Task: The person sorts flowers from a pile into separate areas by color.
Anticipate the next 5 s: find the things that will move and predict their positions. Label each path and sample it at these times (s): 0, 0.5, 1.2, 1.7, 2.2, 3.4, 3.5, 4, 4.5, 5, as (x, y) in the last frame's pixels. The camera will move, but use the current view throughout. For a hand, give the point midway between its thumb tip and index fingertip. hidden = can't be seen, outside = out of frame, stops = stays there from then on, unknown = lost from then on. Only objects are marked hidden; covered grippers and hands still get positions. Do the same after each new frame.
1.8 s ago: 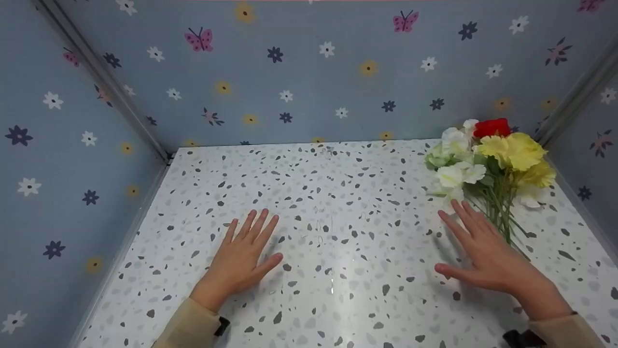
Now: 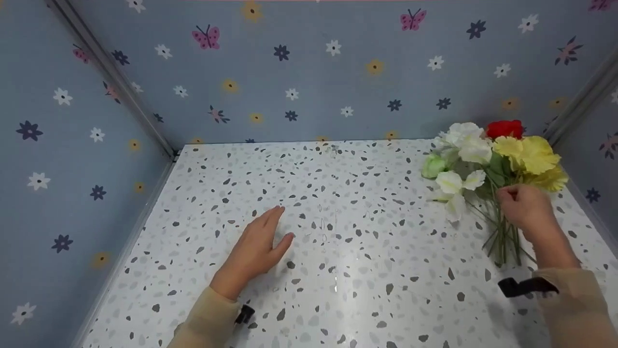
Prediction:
white poppy flower: hidden (437, 126) (363, 112) (339, 117) (348, 112) (219, 142) (210, 149) (186, 159) stops
left hand: (281, 216) (308, 203) (338, 192) (337, 198) (338, 196) (192, 194) (183, 199) (165, 210) stops

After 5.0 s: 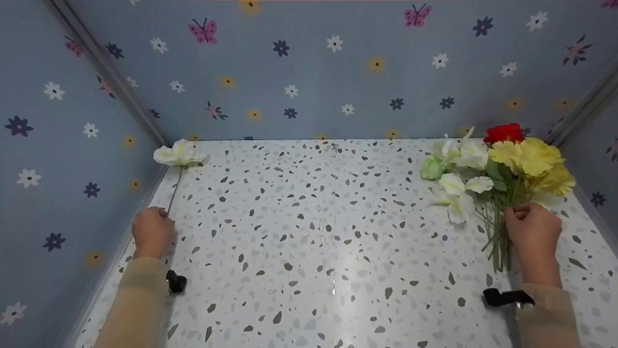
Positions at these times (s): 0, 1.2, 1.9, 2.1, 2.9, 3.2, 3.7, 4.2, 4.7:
yellow poppy flower: (537, 159) (565, 120) (437, 137) (435, 143) (420, 156) (405, 150) (427, 157) (344, 125) (265, 145)
left hand: (161, 211) (187, 192) (312, 200) (340, 216) (374, 248) (371, 245) (368, 243) (302, 203) (251, 203)
right hand: (503, 205) (514, 178) (406, 199) (395, 204) (381, 209) (381, 208) (381, 211) (407, 199) (482, 195)

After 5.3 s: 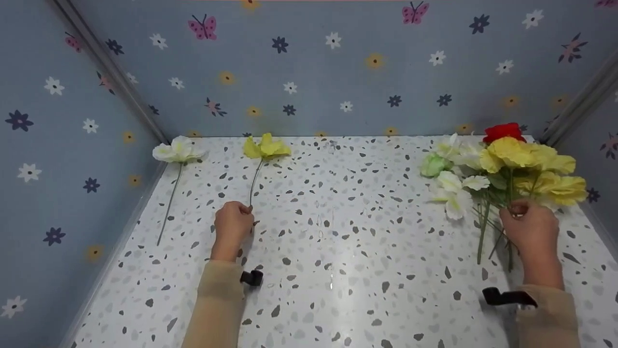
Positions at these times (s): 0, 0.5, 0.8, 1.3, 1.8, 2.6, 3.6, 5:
yellow poppy flower: (511, 157) (511, 157) (513, 156) (538, 130) (485, 121) (401, 146) (402, 138) (297, 110)
left hand: (242, 209) (241, 210) (243, 211) (250, 203) (298, 197) (372, 243) (368, 243) (267, 192)
right hand: (498, 202) (502, 205) (503, 203) (507, 184) (451, 179) (380, 203) (377, 205) (462, 190)

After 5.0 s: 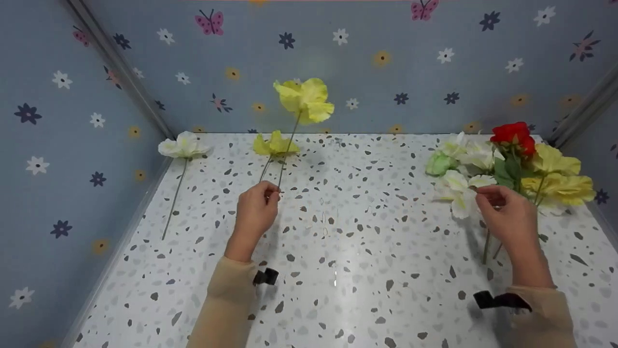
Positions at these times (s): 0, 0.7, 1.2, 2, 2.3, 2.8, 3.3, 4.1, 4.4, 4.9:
yellow poppy flower: (303, 106) (268, 142) (269, 141) (267, 142) (278, 143) stops
white poppy flower: (463, 189) (463, 189) (463, 189) (467, 189) (482, 165) (498, 142) (414, 170) (400, 166) (417, 161) (414, 159)
left hand: (272, 188) (251, 206) (253, 209) (252, 209) (254, 211) (273, 195) (361, 237) (372, 249) stops
right hand: (468, 189) (476, 206) (470, 206) (488, 211) (490, 189) (458, 178) (395, 198) (379, 208) (385, 205) (385, 204)

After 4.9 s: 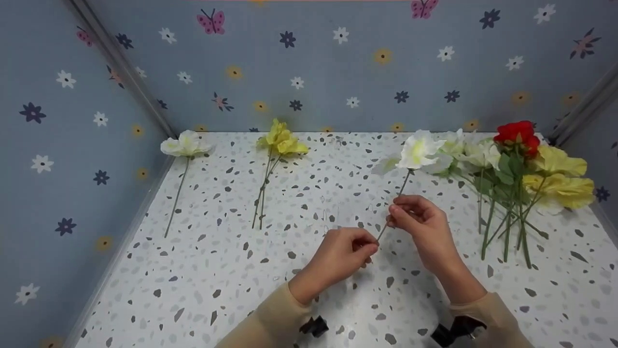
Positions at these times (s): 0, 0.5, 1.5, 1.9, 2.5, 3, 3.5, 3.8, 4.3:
white poppy flower: (414, 157) (389, 135) (211, 129) (203, 153) stops
light green rose: (443, 163) (443, 163) (443, 163) (443, 163) (445, 177) (444, 174) (458, 128) (436, 134) (413, 148)
left hand: (371, 243) (332, 215) (182, 193) (170, 208) (169, 211) (171, 198) (212, 168) (281, 173) (372, 246)
right hand: (386, 201) (405, 194) (465, 184) (464, 187) (464, 200) (467, 193) (453, 170) (418, 177) (395, 185)

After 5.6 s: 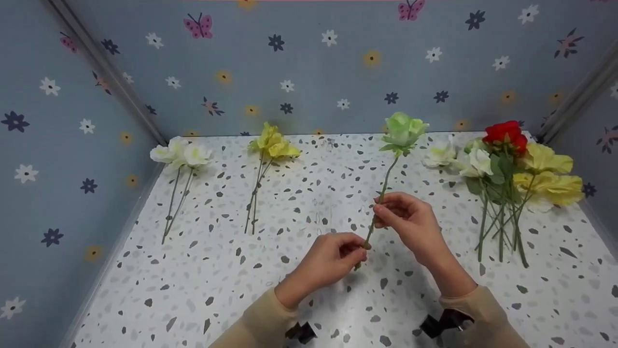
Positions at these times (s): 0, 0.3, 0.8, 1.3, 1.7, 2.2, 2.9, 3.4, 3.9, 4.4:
light green rose: (404, 136) (406, 139) (406, 136) (355, 134) (325, 149) stops
white poppy flower: (474, 164) (474, 164) (474, 164) (474, 164) (474, 164) (474, 164) (473, 162) (479, 138) (415, 139) (388, 156)
left hand: (361, 247) (362, 251) (361, 246) (331, 218) (316, 216) (316, 217) (316, 216) (319, 208) (344, 220) (362, 236)
right hand: (369, 201) (370, 202) (374, 199) (403, 189) (458, 181) (488, 195) (480, 196) (471, 178) (403, 183) (368, 201)

